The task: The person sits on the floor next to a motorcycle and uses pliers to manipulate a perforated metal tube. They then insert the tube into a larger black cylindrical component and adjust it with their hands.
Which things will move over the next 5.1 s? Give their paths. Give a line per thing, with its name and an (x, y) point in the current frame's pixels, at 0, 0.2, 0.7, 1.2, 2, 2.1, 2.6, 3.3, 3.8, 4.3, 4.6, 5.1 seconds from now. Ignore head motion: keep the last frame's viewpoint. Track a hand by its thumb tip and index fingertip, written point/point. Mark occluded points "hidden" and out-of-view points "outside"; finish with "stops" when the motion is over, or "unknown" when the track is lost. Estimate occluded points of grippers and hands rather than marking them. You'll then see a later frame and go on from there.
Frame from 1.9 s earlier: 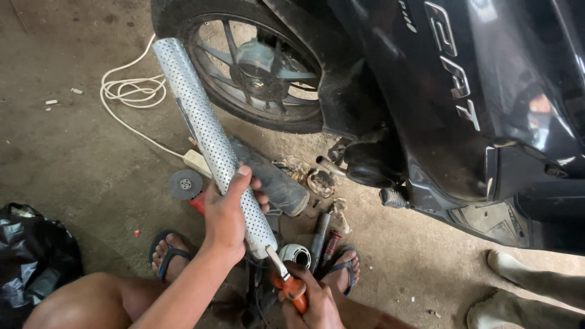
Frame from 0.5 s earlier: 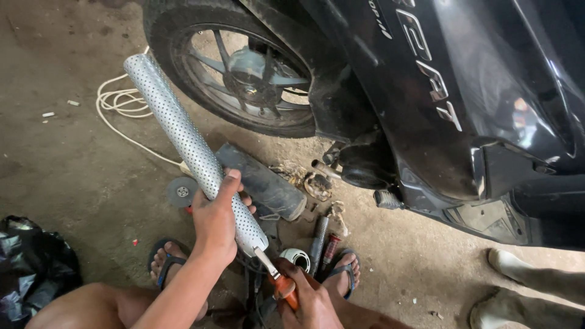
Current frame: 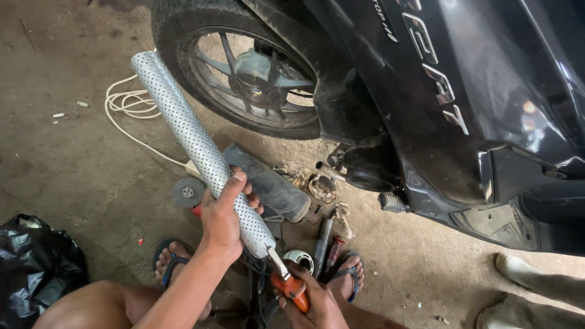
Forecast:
perforated silver metal tube: (204, 155) (204, 155) (198, 154) (214, 165) (219, 182) (224, 183) (225, 170) (224, 169) (223, 166) (224, 169) (223, 170) (236, 175)
left hand: (241, 180)/(242, 174) (241, 182)/(242, 174) (238, 184)/(239, 177) (244, 180)/(245, 182) (220, 174)/(233, 180) (222, 175)/(238, 179) (249, 176)/(252, 176) (241, 178)/(246, 174) (247, 178)/(249, 181) (249, 179)/(250, 180) (251, 181)/(250, 184) (252, 184)/(253, 180)
right hand: (285, 303)/(287, 267) (285, 302)/(286, 266) (288, 305)/(286, 270) (289, 303)/(283, 265) (290, 310)/(294, 276) (293, 311)/(289, 277) (297, 314)/(289, 276) (284, 310)/(288, 276) (283, 314)/(284, 278) (284, 307)/(290, 273) (285, 304)/(289, 271) (284, 310)/(288, 274)

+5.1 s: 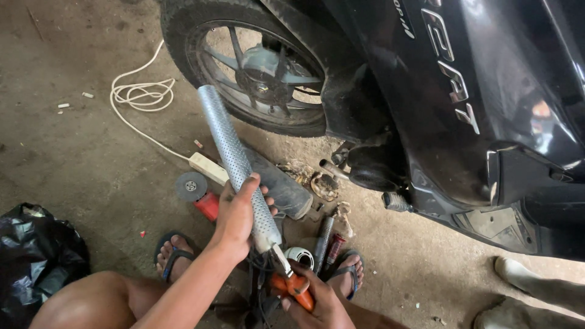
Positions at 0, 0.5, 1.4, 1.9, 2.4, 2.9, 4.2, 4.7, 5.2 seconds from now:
perforated silver metal tube: (239, 169) (235, 166) (238, 171) (232, 164) (229, 166) (228, 156) (231, 168) (230, 170) (235, 184)
orange-handled pliers: (291, 281) (290, 280) (293, 275) (288, 282) (291, 278) (292, 271) (292, 274) (294, 275) (297, 267)
left hand: (256, 179)/(256, 175) (257, 182)/(251, 181) (259, 181)/(260, 182) (255, 182)/(256, 184) (255, 180)/(251, 184) (253, 174)/(254, 176) (257, 181)/(255, 183) (253, 176)/(254, 178) (237, 177)/(244, 175)
right hand: (285, 304)/(289, 269) (285, 303)/(289, 268) (289, 304)/(298, 268) (286, 303)/(289, 276) (286, 305)/(294, 268) (288, 299)/(286, 273) (289, 300)/(295, 269) (295, 304)/(304, 267) (298, 298)/(305, 264)

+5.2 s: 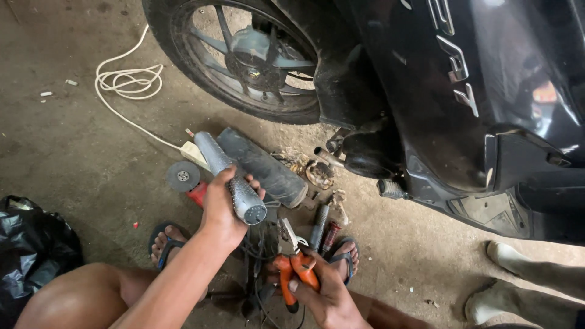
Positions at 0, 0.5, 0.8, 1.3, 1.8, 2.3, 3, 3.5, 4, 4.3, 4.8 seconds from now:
perforated silver metal tube: (229, 177) (238, 169) (233, 158) (218, 148) (224, 156) (226, 156) (222, 155) (219, 159) (220, 158) stops
orange-handled pliers: (293, 260) (283, 271) (284, 270) (285, 269) (288, 270) (286, 269) (289, 265) stops
left hand: (230, 170)/(238, 168) (232, 170)/(252, 167) (252, 167)/(257, 159) (234, 165)/(241, 153) (240, 169)/(248, 161) (246, 170)/(249, 165) (249, 172)/(249, 169) (247, 171)/(241, 173) (251, 171)/(239, 172) (248, 170)/(250, 169) (251, 172)/(242, 173)
right hand: (295, 291)/(302, 257) (295, 307)/(286, 263) (293, 297)/(278, 266) (292, 307)/(284, 265) (288, 298)/(292, 264) (289, 300)/(287, 267) (288, 291)/(281, 266) (287, 289)/(292, 257) (285, 293)/(287, 256) (288, 287)/(285, 261) (284, 293)/(288, 256)

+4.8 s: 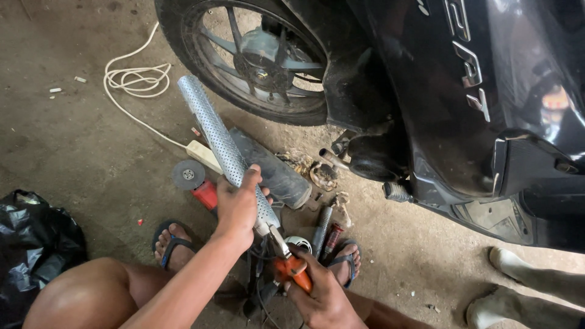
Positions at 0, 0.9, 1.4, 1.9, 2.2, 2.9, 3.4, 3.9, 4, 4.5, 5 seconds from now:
perforated silver metal tube: (229, 154) (229, 156) (235, 146) (234, 157) (234, 165) (237, 163) (239, 158) (239, 167) (238, 162) (213, 137) (205, 127)
left hand: (256, 171)/(246, 173) (254, 168)/(250, 173) (262, 167)/(263, 164) (259, 169)/(257, 173) (258, 173)/(258, 176) (257, 173)/(258, 174) (263, 176)/(252, 175) (259, 174)/(255, 178) (260, 175)/(254, 175) (248, 166)/(237, 159) (248, 170)/(227, 152)
right hand: (286, 293)/(290, 256) (289, 293)/(295, 254) (292, 286)/(300, 258) (290, 294)/(293, 257) (294, 294)/(297, 261) (288, 298)/(289, 260) (294, 294)/(298, 262) (294, 294)/(291, 260) (293, 294)/(296, 258) (285, 296)/(278, 264) (286, 269)/(290, 250)

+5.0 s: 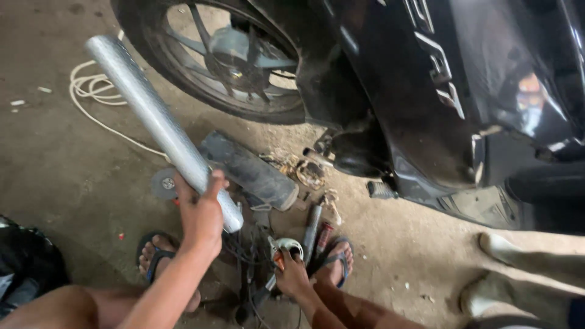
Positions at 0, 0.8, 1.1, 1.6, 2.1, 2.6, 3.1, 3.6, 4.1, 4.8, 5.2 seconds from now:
perforated silver metal tube: (167, 134) (288, 199) (305, 198) (313, 201) (365, 224) (336, 240) (277, 248) (268, 248) (267, 241) (264, 246) (264, 246)
black cylindrical muffler shell: (250, 171) (250, 171) (250, 171) (227, 173) (173, 253) (226, 281) (212, 277) (193, 284) (213, 275) stops
left hand: (219, 177)/(196, 160) (230, 194)/(224, 187) (238, 156)/(213, 180) (251, 158)/(215, 180) (262, 220)/(226, 178) (261, 258)/(236, 216) (263, 260)/(229, 218) (265, 269)/(235, 220) (267, 271)/(241, 224) stops
right hand: (277, 271)/(280, 250) (278, 216)/(284, 200) (295, 212)/(302, 200) (302, 222)/(308, 203) (341, 256)/(359, 198) (313, 265)/(328, 216) (280, 268)/(286, 229) (277, 266)/(272, 230) (276, 258)/(271, 232) (274, 262)/(266, 236) (274, 263)/(265, 237)

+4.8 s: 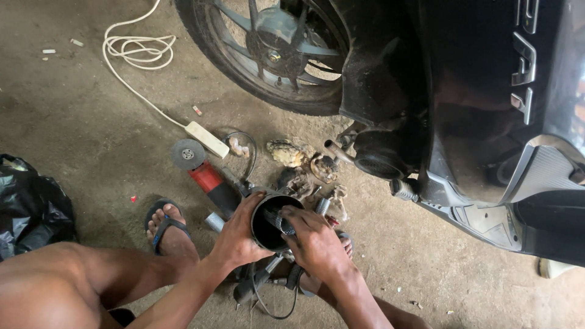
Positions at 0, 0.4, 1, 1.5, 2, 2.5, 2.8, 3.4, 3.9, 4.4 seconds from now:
perforated silver metal tube: (281, 221) (280, 222) (282, 221) (277, 221) (274, 226) (272, 227) (271, 226) (270, 227) (271, 225) (274, 221)
right hand: (288, 238)/(285, 212) (288, 239)/(283, 213) (287, 234)/(287, 213) (284, 233)/(280, 206) (271, 241)/(282, 220) (275, 244)/(274, 217) (277, 242)/(273, 215) (278, 244)/(273, 220) (279, 238)/(273, 212) (278, 236)/(280, 204)

